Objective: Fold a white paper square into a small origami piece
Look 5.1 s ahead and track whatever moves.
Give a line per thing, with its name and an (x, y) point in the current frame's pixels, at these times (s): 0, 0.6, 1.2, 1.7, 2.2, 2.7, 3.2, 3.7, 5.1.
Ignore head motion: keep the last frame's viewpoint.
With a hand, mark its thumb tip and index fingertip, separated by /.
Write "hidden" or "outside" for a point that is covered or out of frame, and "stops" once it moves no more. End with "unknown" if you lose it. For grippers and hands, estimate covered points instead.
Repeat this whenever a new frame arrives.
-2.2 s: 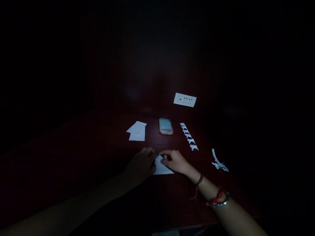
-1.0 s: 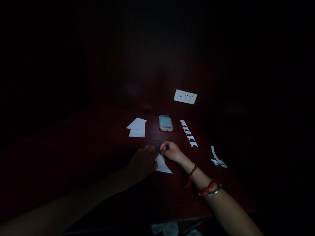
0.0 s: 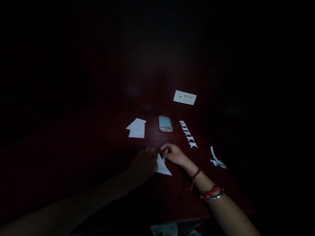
white paper square being folded: (162, 167) (161, 166) (160, 165) (160, 165) (160, 165) (160, 165) (157, 162) (156, 159) (159, 161)
narrow white paper strip: (164, 159) (164, 157) (186, 143) (216, 156) (216, 151) hidden hidden hidden hidden
left hand: (156, 162)/(159, 158) (155, 162)/(158, 156) (154, 151)/(158, 141) (174, 146)/(178, 144) (204, 152)/(205, 151) (162, 149)/(165, 149) (154, 162)/(149, 153) (151, 152)/(150, 153) (151, 167)/(159, 163)
right hand: (164, 156)/(161, 151) (165, 161)/(160, 150) (186, 146)/(185, 135) (216, 150)/(213, 145) (218, 153)/(215, 147) (187, 147)/(185, 146) (159, 159)/(159, 155) (160, 151)/(160, 152) (164, 156)/(163, 152)

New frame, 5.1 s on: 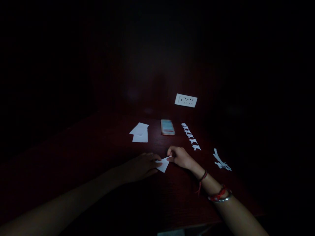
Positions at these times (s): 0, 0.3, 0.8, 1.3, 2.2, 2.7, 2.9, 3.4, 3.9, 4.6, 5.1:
white paper square being folded: (163, 164) (163, 163) (160, 165) (162, 162) (158, 164) (158, 164) (158, 165) (159, 165) (160, 166) (157, 164) (156, 162)
left hand: (156, 170)/(164, 166) (156, 170)/(162, 164) (156, 168)/(161, 164) (156, 168)/(161, 163) (154, 167)/(159, 160) (154, 168)/(161, 160) (153, 168)/(160, 160) (153, 169)/(161, 163) (152, 169)/(162, 162) (150, 157)/(157, 154) (154, 161)/(153, 153)
right hand: (169, 159)/(167, 155) (167, 157)/(164, 153) (166, 165)/(164, 164) (165, 161)/(164, 155) (167, 164)/(161, 165) (165, 165)/(160, 166) (164, 165)/(160, 166) (165, 162)/(159, 162) (167, 163)/(162, 165) (164, 163)/(160, 164) (162, 164)/(159, 162)

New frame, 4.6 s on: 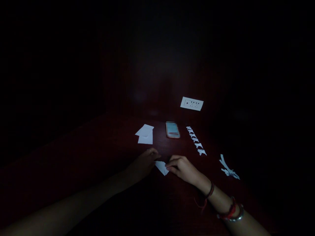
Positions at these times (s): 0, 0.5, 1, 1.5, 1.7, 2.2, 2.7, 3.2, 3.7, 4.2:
left hand: (155, 161)/(162, 158) (159, 165)/(158, 157) (156, 163)/(162, 156) (159, 167)/(163, 167) (160, 168)/(164, 168) (162, 168)/(166, 170) (159, 173)/(167, 172) (154, 173)/(165, 175) (155, 173)/(167, 171) (153, 172)/(166, 168)
right hand: (169, 169)/(165, 169) (167, 169)/(164, 167) (167, 169)/(164, 167) (168, 169)/(165, 166) (168, 169)/(165, 167) (168, 168)/(165, 169) (168, 168)/(162, 166) (169, 169)/(163, 169) (168, 169)/(163, 165) (168, 170)/(163, 163)

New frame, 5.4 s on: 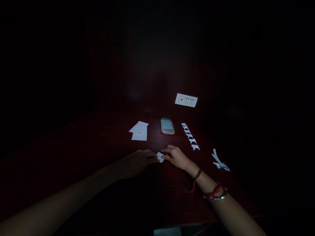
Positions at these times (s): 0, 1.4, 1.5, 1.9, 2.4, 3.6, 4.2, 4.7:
left hand: (148, 164)/(161, 162) (149, 162)/(156, 157) (150, 164)/(156, 157) (151, 158)/(156, 155) (150, 157)/(154, 155) (151, 157)/(150, 158) (149, 158)/(154, 159) (152, 168)/(157, 156)
right hand: (162, 158)/(160, 151) (161, 159)/(159, 158) (159, 162)/(158, 157) (160, 158)/(159, 160) (163, 154)/(163, 150) (165, 154)/(163, 156) (167, 157)/(162, 154) (167, 154)/(165, 145)

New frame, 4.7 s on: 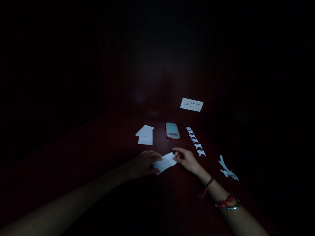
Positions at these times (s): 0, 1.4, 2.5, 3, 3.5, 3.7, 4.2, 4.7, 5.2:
white paper square being folded: (165, 163) (166, 161) (166, 160) (165, 162) (164, 170) (166, 168) (167, 166) stops
left hand: (159, 173)/(165, 160) (168, 167)/(167, 153) (165, 165)/(169, 148) (164, 165)/(166, 160) (164, 162)/(162, 161) (163, 161)/(162, 160) (166, 157)/(165, 157) (166, 158)/(166, 159) (167, 157)/(166, 156)
right hand: (175, 158)/(172, 149) (172, 153)/(174, 150) (170, 159)/(167, 152) (171, 156)/(166, 158) (170, 164)/(165, 164) (170, 162)/(165, 160) (170, 157)/(168, 157) stops

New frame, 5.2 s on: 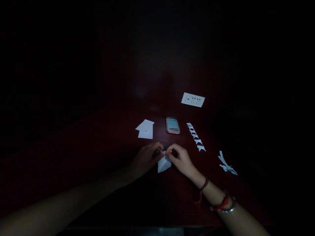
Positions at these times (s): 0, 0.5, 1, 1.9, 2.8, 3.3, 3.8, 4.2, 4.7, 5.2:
white paper square being folded: (164, 163) (166, 162) (164, 161) (163, 161) (162, 160) (162, 161) (162, 159) (164, 154) (167, 159) (161, 155)
left hand: (164, 154)/(164, 152) (164, 157)/(164, 151) (162, 154)/(163, 155) (160, 155)/(162, 153) (160, 153)/(162, 154) (161, 154)/(162, 155) (159, 152)/(164, 145) (156, 151)/(158, 149) (162, 163)/(162, 164) (158, 159)/(163, 151)
right hand: (168, 153)/(167, 154) (169, 151)/(167, 153) (168, 155)/(166, 154) (168, 153)/(167, 154) (169, 154)/(167, 154) (168, 152)/(166, 154) (167, 156)/(166, 148) (170, 153)/(171, 143) (172, 154)/(172, 147) (168, 157)/(168, 148)

